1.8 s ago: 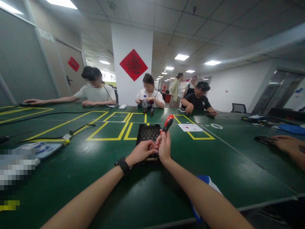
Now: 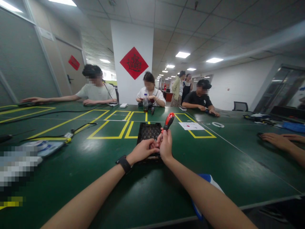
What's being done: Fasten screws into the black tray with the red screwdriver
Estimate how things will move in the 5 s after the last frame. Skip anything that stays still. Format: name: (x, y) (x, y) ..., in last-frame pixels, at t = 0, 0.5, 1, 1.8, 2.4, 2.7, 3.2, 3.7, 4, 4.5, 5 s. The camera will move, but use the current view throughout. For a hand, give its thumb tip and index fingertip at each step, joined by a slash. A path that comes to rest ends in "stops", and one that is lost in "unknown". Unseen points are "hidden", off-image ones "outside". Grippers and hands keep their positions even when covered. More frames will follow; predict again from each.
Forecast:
red and black screwdriver: (166, 127) (166, 127) (166, 127) (166, 127) (167, 126) (165, 130) (170, 128) (173, 130) (175, 129) (173, 128) (171, 127)
left hand: (159, 150)/(157, 149) (159, 150)/(157, 149) (159, 150)/(156, 150) (158, 149)/(157, 150) (148, 137)/(149, 134) (147, 135)/(148, 135) (149, 138)/(150, 136) (154, 142)/(154, 140) stops
right hand: (166, 132)/(162, 131) (166, 132)/(161, 131) (166, 132)/(162, 131) (166, 132)/(162, 131) (166, 127)/(164, 127) (162, 131)/(162, 130) (167, 128)/(166, 129) (173, 128)/(169, 130) (174, 128)/(171, 129) (171, 128)/(168, 129) (169, 129)/(166, 129)

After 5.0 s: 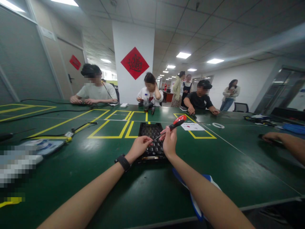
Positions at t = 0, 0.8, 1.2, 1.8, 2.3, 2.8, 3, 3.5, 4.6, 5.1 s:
red and black screwdriver: (172, 127) (162, 130) (167, 127) stops
left hand: (152, 141)/(153, 142) (152, 141)/(153, 143) (154, 139)/(155, 149) (157, 142)/(157, 154) (158, 143)/(157, 154) (160, 150)/(160, 151) (161, 150)/(161, 149) (160, 150)/(160, 150) stops
right hand: (169, 129)/(167, 129) (157, 136)/(156, 132) (165, 130)/(164, 131) stops

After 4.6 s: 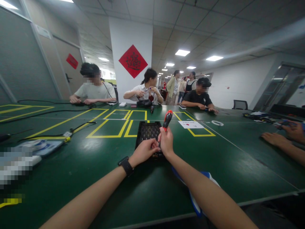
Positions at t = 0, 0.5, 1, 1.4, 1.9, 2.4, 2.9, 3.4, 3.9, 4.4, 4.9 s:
red and black screwdriver: (165, 126) (165, 126) (166, 126) (165, 126) (164, 125) (163, 125) (163, 125) (164, 125) (165, 123) (128, 128) (131, 135)
black tray: (150, 139) (150, 139) (150, 139) (150, 139) (150, 139) (150, 139) (150, 139) (150, 139) (150, 139) (152, 142) (173, 132)
left hand: (160, 150)/(158, 148) (160, 149)/(158, 149) (160, 149)/(159, 148) (158, 147)/(158, 149) (158, 147)/(158, 149) (158, 148)/(157, 150) (158, 147)/(158, 149) (159, 147)/(158, 149) (159, 143)/(159, 145) (128, 134)/(127, 140) (131, 140)/(129, 145)
right hand: (163, 129)/(161, 131) (163, 129)/(160, 130) (164, 129)/(162, 130) (162, 129)/(160, 130) (162, 129)/(160, 130) (161, 129)/(159, 131) (161, 129)/(159, 130) (162, 129)/(159, 130) (163, 127)/(159, 128) (163, 131)/(165, 133) (187, 130)/(188, 128)

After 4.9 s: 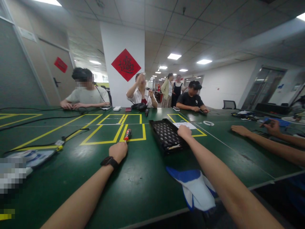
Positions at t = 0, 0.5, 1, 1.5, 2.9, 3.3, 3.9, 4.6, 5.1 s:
black tray: (167, 135) (211, 141) (213, 146) stops
small brass-colored metal part: (173, 147) (173, 147) (173, 147) (230, 160) hidden (230, 160) stops
right hand: (180, 131)/(180, 130) (223, 139)/(223, 142) (224, 143)/(225, 145) (222, 155)/(227, 157) unknown

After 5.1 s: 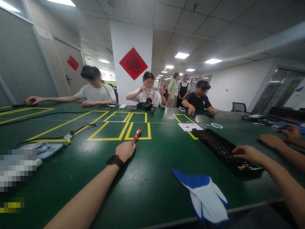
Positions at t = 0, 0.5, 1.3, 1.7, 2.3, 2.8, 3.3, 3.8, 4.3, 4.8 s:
red and black screwdriver: (136, 138) (136, 138) (136, 138) (134, 135) (125, 129) (152, 127) (164, 136) (161, 140) stops
black tray: (224, 150) (224, 150) (220, 152) (183, 137) (146, 146) stops
small brass-colored metal part: (244, 167) (202, 161) (148, 153) (148, 153) (148, 153) (148, 153) (148, 153) (148, 153) (142, 144) (141, 160)
left hand: (136, 143)/(133, 148) (135, 143)/(133, 148) (136, 143)/(133, 148) (135, 140)/(132, 145) (128, 135)/(130, 139) (147, 139)/(146, 143) (134, 140)/(135, 134) (133, 140)/(135, 133) (134, 138)/(136, 133) (134, 142)/(136, 133)

